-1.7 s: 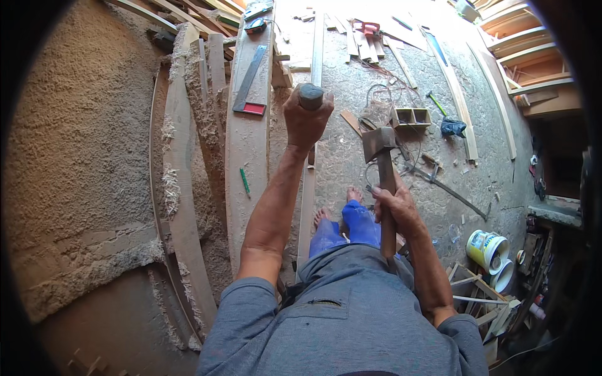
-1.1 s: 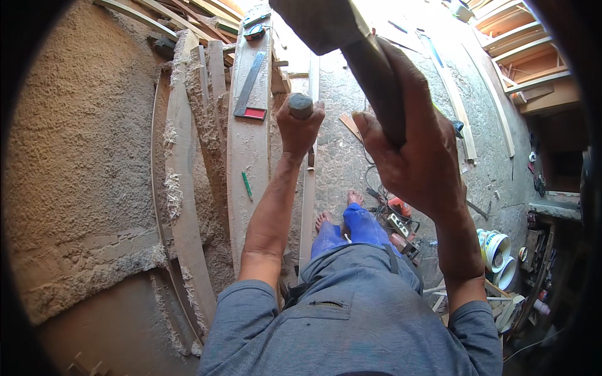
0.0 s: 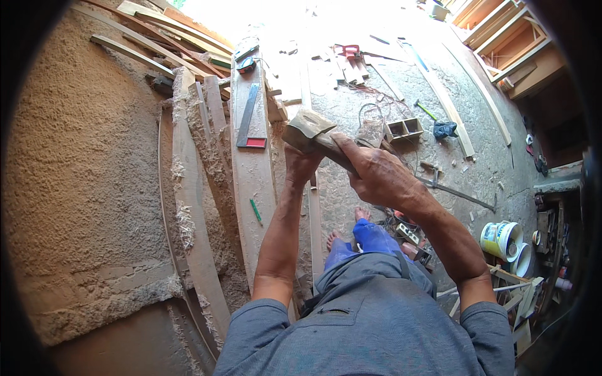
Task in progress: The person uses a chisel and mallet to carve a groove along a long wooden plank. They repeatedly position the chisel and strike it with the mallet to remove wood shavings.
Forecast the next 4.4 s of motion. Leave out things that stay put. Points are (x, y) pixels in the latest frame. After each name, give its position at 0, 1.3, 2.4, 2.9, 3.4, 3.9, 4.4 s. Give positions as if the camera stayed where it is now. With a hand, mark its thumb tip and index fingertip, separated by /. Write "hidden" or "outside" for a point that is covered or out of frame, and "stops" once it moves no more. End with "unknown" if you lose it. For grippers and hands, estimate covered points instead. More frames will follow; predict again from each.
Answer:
wooden-handled chisel: hidden (317, 164) (312, 121) (296, 126) (312, 172) (308, 177) (299, 119)
wooden-handled hatchet (mallet): (334, 150) (348, 161) (436, 27) (362, 66) (350, 160) (325, 139) (321, 70)
left hand: (329, 138)/(316, 120) (331, 146)/(322, 134) (328, 126)/(320, 126) (316, 125)/(311, 130) (331, 159)/(320, 159) (321, 138)/(312, 144) (314, 115)/(309, 118)
right hand: (354, 169)/(338, 131) (365, 179)/(354, 142) outside (370, 116)/(364, 48) (371, 177)/(357, 141) (353, 158)/(341, 136) (338, 106)/(331, 69)

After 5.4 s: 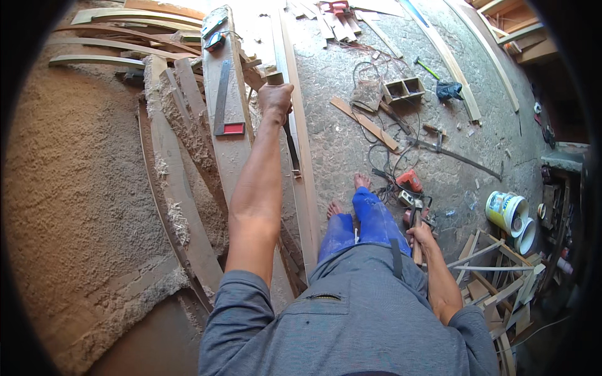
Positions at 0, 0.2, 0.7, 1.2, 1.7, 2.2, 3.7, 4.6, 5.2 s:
wooden-handled chisel: (281, 108) (278, 101) (287, 138) (265, 189) (261, 152) (267, 138) hidden (276, 193) (262, 189)
wooden-handled hatchet (mallet): (417, 230) (418, 228) (412, 235) (411, 218) (408, 216) (410, 218) (297, 183) (338, 172) (270, 119)
left hand: (290, 86)/(288, 92) (291, 96)/(287, 100) (319, 144)/(305, 142) (304, 169)/(283, 161) (284, 140)/(272, 148) (292, 128)/(280, 137) (296, 152)/(287, 148) (293, 181)/(280, 184) (283, 176)/(282, 172)
right hand: (407, 232)/(410, 222) (408, 235)/(413, 222) (404, 248)/(409, 245) (403, 234)/(408, 225) (401, 231)/(405, 224) (403, 232)/(407, 226) (324, 195)/(307, 169) (331, 197)/(332, 157) (275, 141)/(276, 123)

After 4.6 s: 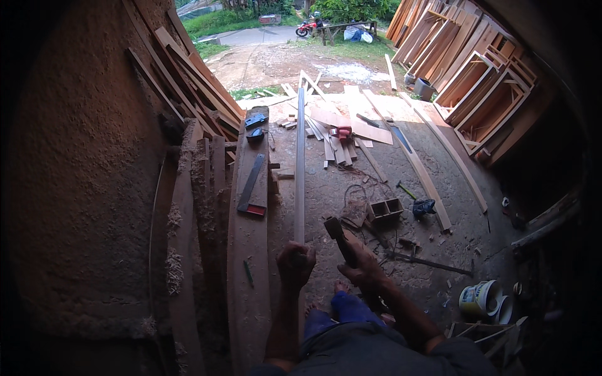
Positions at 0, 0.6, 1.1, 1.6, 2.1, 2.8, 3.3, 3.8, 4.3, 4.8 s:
wooden-handled chisel: (298, 258) (291, 251) (285, 251) (287, 255) (295, 295) (253, 278) (236, 266) (276, 227) (288, 230) (294, 231)
wooden-handled hatchet (mallet): (346, 249) (288, 213) (283, 215) (284, 212) (283, 212) (300, 210) (317, 245) (355, 264) (370, 270) (368, 261)
left hand: (313, 252)/(304, 252) (312, 243)/(308, 242) (299, 257)/(296, 263) (302, 258)/(302, 267) (310, 329)/(306, 328) (268, 303)/(260, 287) (256, 282)/(240, 256) (298, 228)/(289, 223) (307, 229)/(299, 230) (312, 233)/(304, 233)
right hand: (340, 266)/(343, 239) (288, 230)/(292, 217) (289, 229)/(288, 214) (292, 224)/(289, 208) (291, 229)/(288, 211) (298, 224)/(304, 216) (320, 257)/(321, 251) (347, 274)/(350, 265) (361, 279)/(363, 270) (359, 275)/(362, 263)

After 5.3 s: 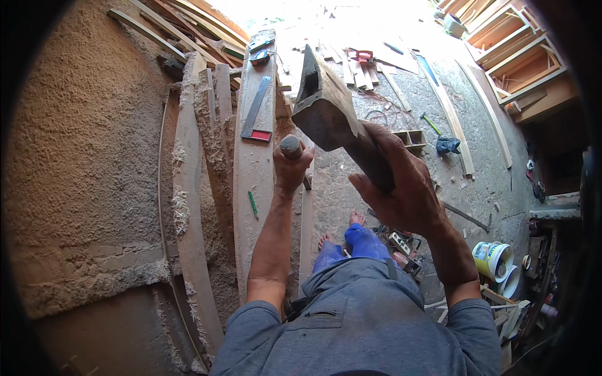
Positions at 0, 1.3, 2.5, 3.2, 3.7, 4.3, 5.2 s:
wooden-handled chisel: (293, 149) (297, 149) hidden (306, 140) (319, 149) (297, 196) (324, 132)
wooden-handled hatchet (mallet): (360, 149) (394, 196) (340, 164) (378, 194) (400, 212) (407, 219) (402, 220)
left hand: (312, 152)/(305, 152) (321, 140)/(308, 147) (328, 156)/(317, 159) (325, 139)/(313, 146) (352, 124)/(335, 131) (329, 191)/(327, 186) (342, 128)/(333, 131)
right hand: (356, 179)/(366, 121) (381, 215)/(389, 187) (350, 190)/(350, 154) (376, 218)/(381, 190) (395, 227)/(396, 209) (400, 231)/(402, 218) (395, 233)/(397, 219)

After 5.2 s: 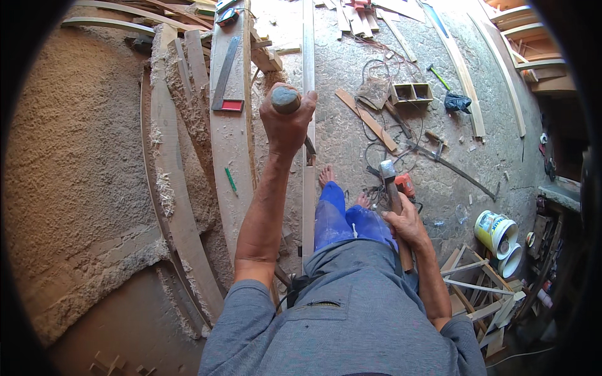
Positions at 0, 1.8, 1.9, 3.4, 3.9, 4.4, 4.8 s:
wooden-handled chisel: (288, 103) (319, 81) (316, 79) (311, 68) (318, 170) (314, 97) (296, 90)
wooden-handled hatchet (mallet): (394, 199) hidden hidden hidden (388, 96) (401, 184) (397, 190)
left hand: (312, 96)/(299, 101) (332, 81)/(323, 82) (327, 81)/(319, 83) (322, 72)/(319, 75) (337, 149)/(328, 152) (337, 81)/(332, 82) (326, 83)/(313, 87)

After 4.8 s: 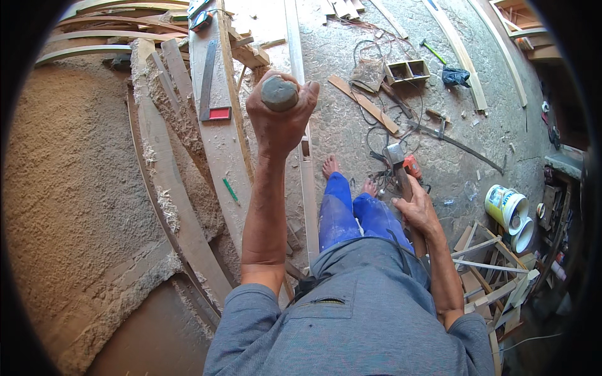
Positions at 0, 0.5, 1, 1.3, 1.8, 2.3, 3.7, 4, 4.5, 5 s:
wooden-handled chisel: (279, 95) (276, 91) (278, 94) (292, 90) (287, 85) (291, 89) hidden (294, 72) (293, 77) (297, 102)
wooden-handled hatchet (mallet): (404, 183) (394, 181) (393, 185) (395, 175) (391, 153) (366, 128) (344, 105) (552, 71) (360, 93) (345, 104)
left hand: (312, 82)/(298, 89) (304, 79)/(292, 88) (308, 84)/(293, 92) (319, 83)/(303, 86) (313, 80)/(299, 84) (312, 85)/(298, 85) (325, 76)/(309, 68) (317, 72)/(305, 73) (319, 71)/(312, 69) (327, 94)/(313, 89)
right hand: (397, 201)/(402, 175) (388, 200)/(392, 172) (384, 202)/(391, 178) (382, 187)/(387, 168) (372, 183)/(381, 139) (363, 170)/(375, 101) (377, 135)/(356, 84) (470, 68)/outside (383, 134)/(374, 72) (376, 141)/(362, 100)

